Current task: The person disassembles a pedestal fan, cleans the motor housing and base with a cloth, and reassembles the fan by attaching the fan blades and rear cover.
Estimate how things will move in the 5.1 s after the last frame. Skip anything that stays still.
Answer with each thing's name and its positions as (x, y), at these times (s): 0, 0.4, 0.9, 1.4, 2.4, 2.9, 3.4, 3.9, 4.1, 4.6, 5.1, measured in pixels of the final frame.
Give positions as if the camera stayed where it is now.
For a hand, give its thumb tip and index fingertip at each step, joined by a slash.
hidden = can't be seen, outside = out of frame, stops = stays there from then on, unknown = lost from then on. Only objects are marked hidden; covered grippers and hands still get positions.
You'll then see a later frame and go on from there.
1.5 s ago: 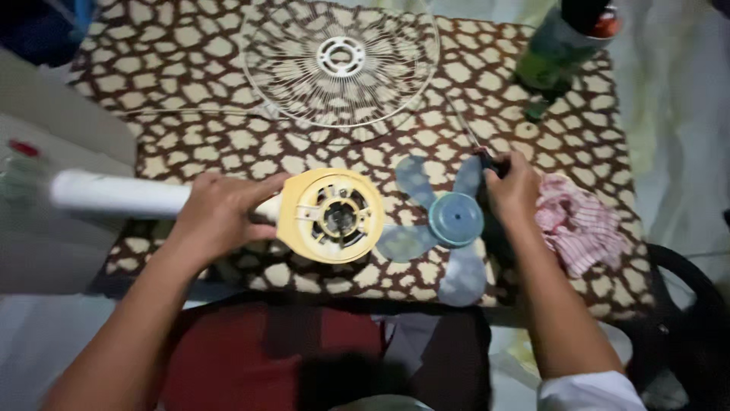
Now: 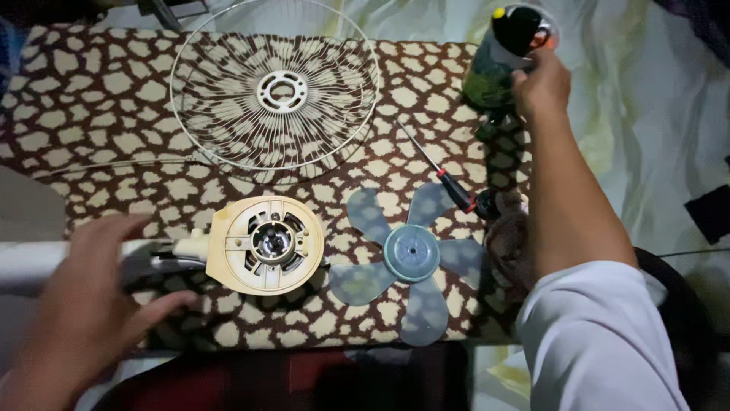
green printed cup of tools: (508, 57) (487, 67) (446, 203) (465, 256) (430, 275) (538, 181) (535, 37) (521, 48) (528, 53) (485, 68) (485, 68)
blue fan blade: (412, 252) (412, 252) (409, 258) (382, 193) (389, 194) stops
yellow and clear tester screwdriver: hidden hidden hidden hidden hidden (445, 148) (433, 151) (454, 129) (457, 126) (467, 185) (377, 189)
left hand: (189, 301)/(139, 224) (310, 389)/(310, 349) (398, 298)/(389, 250) (375, 218)/(366, 182) (386, 275)/(380, 264) (412, 156)/(411, 154) (405, 148)/(404, 144) (425, 137)/(423, 133) (424, 141)/(421, 138) (437, 220)/(427, 205) (239, 314)/(199, 213)
right hand: (518, 72)/(533, 51) (530, 74)/(531, 60) (490, 241)/(494, 224) (503, 304)/(500, 287) (456, 311)/(455, 299) (578, 229)/(591, 223) (547, 63)/(557, 53) (526, 70)/(540, 57) (541, 71)/(562, 47) (454, 182)/(437, 186) (394, 190)/(396, 178)

